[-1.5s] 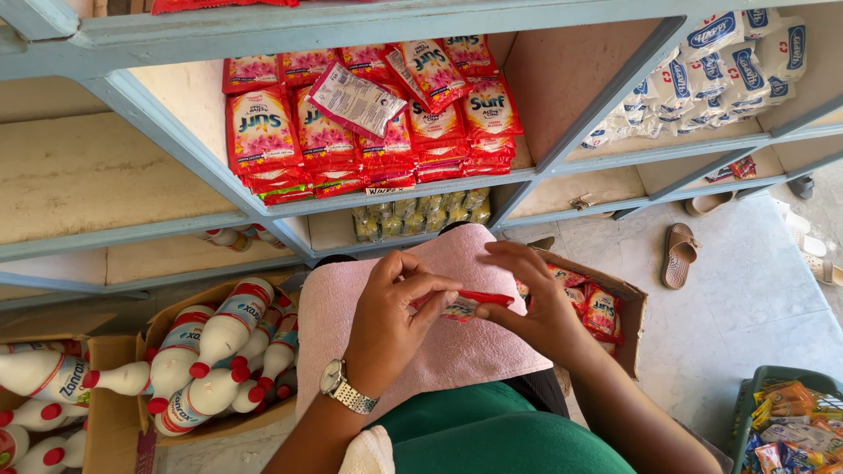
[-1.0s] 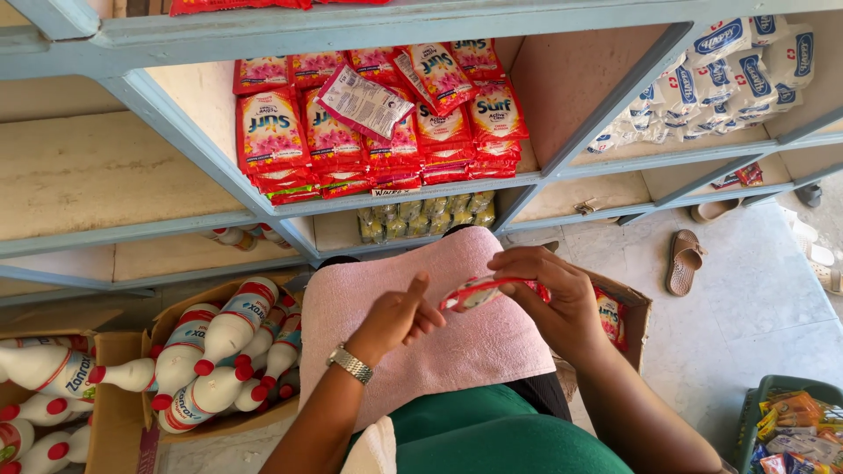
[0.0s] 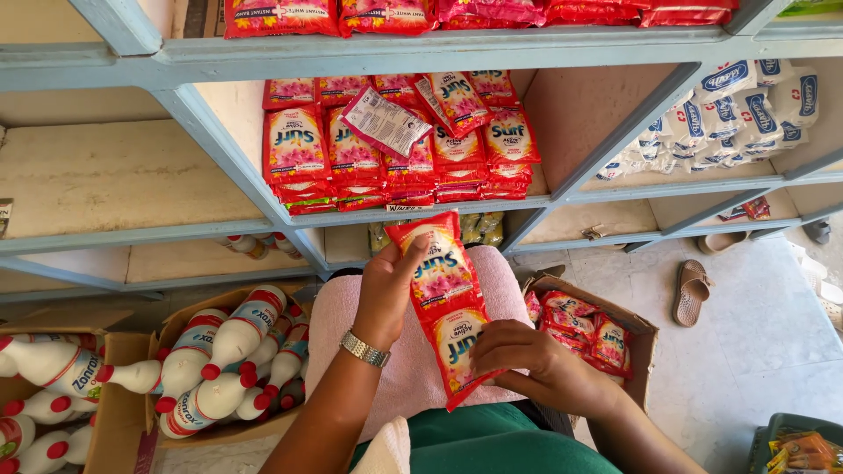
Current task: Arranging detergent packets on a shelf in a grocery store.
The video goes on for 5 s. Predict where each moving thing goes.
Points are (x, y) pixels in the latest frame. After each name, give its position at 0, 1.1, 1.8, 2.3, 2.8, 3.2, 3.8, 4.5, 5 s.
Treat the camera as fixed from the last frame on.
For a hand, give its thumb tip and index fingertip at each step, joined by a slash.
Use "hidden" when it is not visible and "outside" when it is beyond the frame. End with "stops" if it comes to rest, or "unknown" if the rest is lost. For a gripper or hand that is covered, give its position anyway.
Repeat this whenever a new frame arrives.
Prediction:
red Surf detergent sachet strip: (445, 305) (487, 307) (498, 286) (470, 284) (455, 291) (465, 313) (460, 318) (434, 321) (440, 292)
left hand: (418, 241)/(429, 237) (479, 294)/(484, 272) (490, 322)/(481, 295) (476, 286)/(449, 251) (457, 272)/(430, 258) (447, 316)/(443, 293) (450, 299)/(449, 288) (425, 314)/(435, 312) (420, 291)/(413, 267)
right hand: (489, 384)/(475, 374) (502, 332)/(502, 321) (537, 267)/(535, 261) (485, 299)/(466, 284) (484, 307)/(457, 302) (489, 292)/(473, 292) (475, 296)/(468, 278) (463, 322)/(450, 324) (472, 314)/(465, 267)

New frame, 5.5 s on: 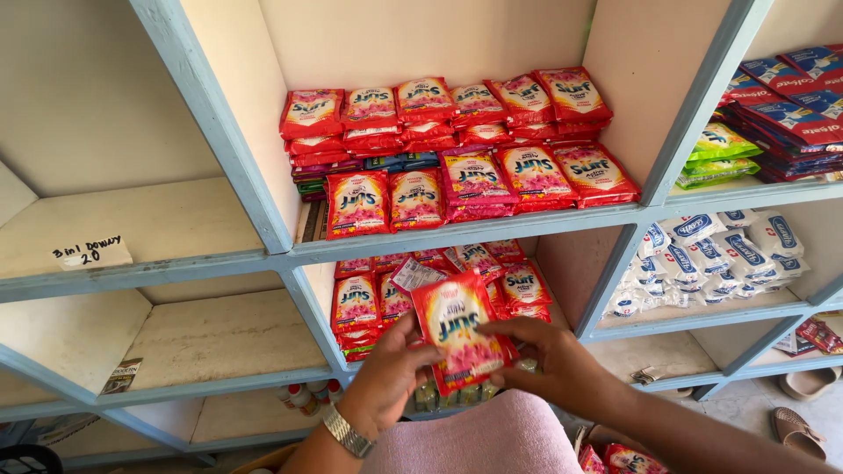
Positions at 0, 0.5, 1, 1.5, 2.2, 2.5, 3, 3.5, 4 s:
red Surf detergent sachet strip: (457, 332) (425, 212) (417, 177) (418, 183) (427, 183) (429, 183) (412, 189) stops
left hand: (445, 351)/(440, 314) (406, 224)/(411, 193) (397, 175)/(399, 163) (398, 189)/(395, 177) (438, 180)/(434, 161) (438, 179)/(436, 161) (436, 257)/(436, 207) outside outside
right hand: (493, 382)/(479, 328) (454, 269)/(442, 224) (438, 205)/(427, 180) (442, 211)/(434, 196) (449, 213)/(447, 203) (448, 211)/(444, 202) (491, 292)/(479, 269) (627, 436)/(634, 415) outside

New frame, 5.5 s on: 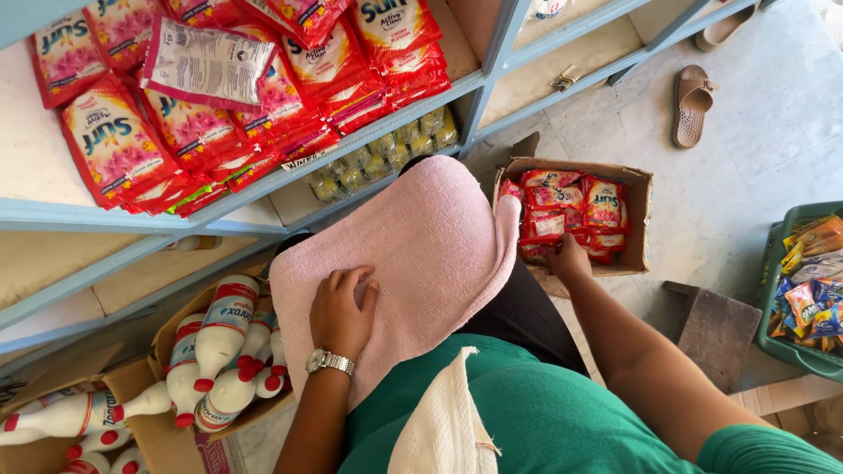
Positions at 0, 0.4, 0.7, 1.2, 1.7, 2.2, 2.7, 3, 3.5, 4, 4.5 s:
red Surf detergent sachet strip: (545, 228) (551, 224) (552, 202) (555, 182) (458, 267) (314, 303) (319, 337) (323, 336) (352, 341) (415, 269) (397, 283)
left hand: (375, 284)/(370, 272) (375, 285)/(371, 275) (377, 285)/(373, 274) (377, 287)/(372, 277) (402, 291)/(422, 261) (314, 310)/(218, 238) (322, 326)/(302, 289) (325, 325)/(319, 305) (365, 336)/(322, 267) (417, 327)/(420, 300) (404, 299)/(420, 285)
right hand: (544, 252)/(557, 239) (549, 241)/(569, 227) (560, 200)/(567, 186) (597, 166)/(602, 132) (510, 243)/(504, 178) (396, 279)/(368, 231) (390, 285)/(369, 252) (394, 287)/(376, 266) (388, 292)/(380, 286) (457, 190)/(448, 191) (413, 193)/(404, 186)

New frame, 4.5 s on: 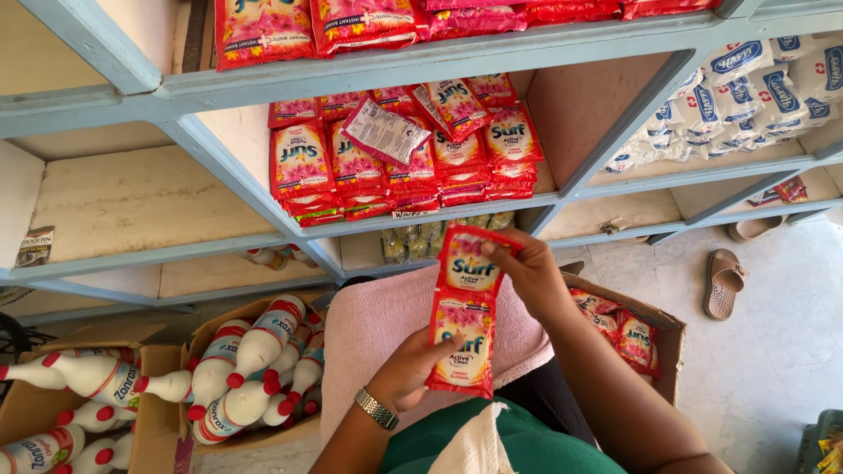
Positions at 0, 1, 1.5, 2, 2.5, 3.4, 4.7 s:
red Surf detergent sachet strip: (468, 309) (423, 311) (467, 321) (466, 322) (454, 333) (454, 304) outside
left hand: (458, 335)/(469, 330) (406, 291)/(412, 282) (465, 338)/(457, 303) (467, 344)/(460, 316) (442, 329)/(444, 317) (446, 324)/(429, 284) (281, 52)/outside
right hand: (489, 247)/(481, 241) (458, 368)/(435, 328) (478, 340)/(472, 282) (483, 340)/(474, 317) (469, 324)/(455, 318) (475, 310)/(462, 288) outside

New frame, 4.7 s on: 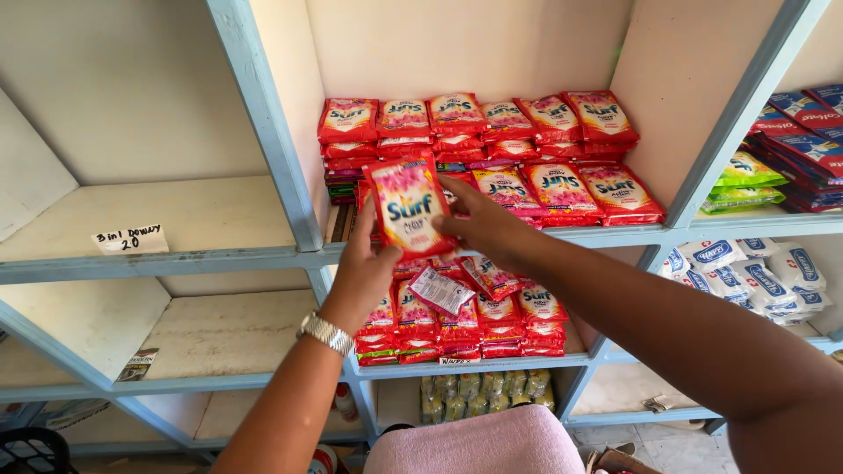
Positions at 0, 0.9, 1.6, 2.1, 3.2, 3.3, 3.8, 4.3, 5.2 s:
left hand: (398, 248)/(376, 190) (379, 212)/(374, 183) (410, 207)/(410, 186) (411, 206)/(413, 187) (451, 407)/(457, 381) (456, 419)/(458, 395) (463, 440)/(463, 428) stops
right hand: (435, 222)/(435, 177) (433, 207)/(423, 180) (450, 231)/(436, 199) (439, 217)/(436, 192) (640, 459)/(639, 437) outside/(666, 469) outside outside outside

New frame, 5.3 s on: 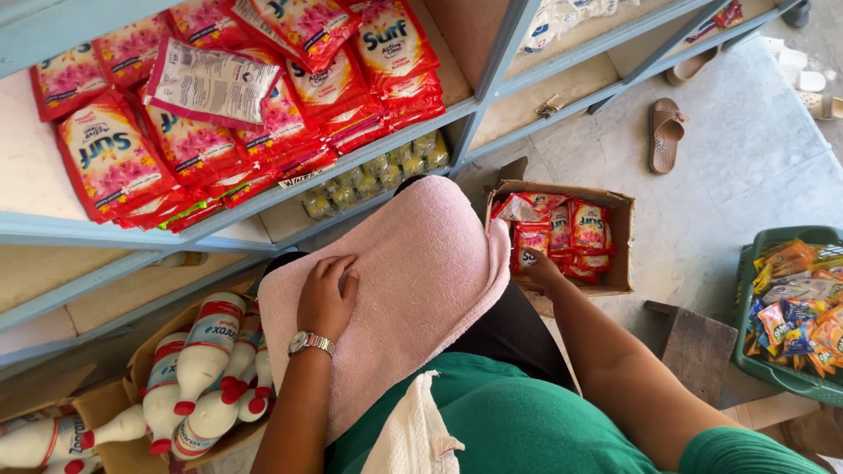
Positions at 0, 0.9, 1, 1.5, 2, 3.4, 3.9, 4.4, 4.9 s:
red Surf detergent sachet strip: (531, 245) (524, 246) (523, 248) (526, 243) (536, 171) (333, 351) (297, 310) (217, 255) (274, 269)
left hand: (356, 271)/(354, 258) (354, 269)/(352, 256) (354, 269)/(352, 256) (354, 271)/(352, 259) (357, 272)/(356, 255) (356, 306)/(342, 260) (334, 300)/(316, 254) (275, 231)/(275, 198) (334, 276)/(334, 248)
right hand: (522, 268)/(531, 252) (511, 260)/(520, 247) (512, 256)/(515, 246) (530, 249)/(534, 241) (560, 185)/(564, 161) (408, 273)/(406, 257) (385, 287)/(386, 278) (367, 245)/(360, 175) (333, 281)/(334, 243)

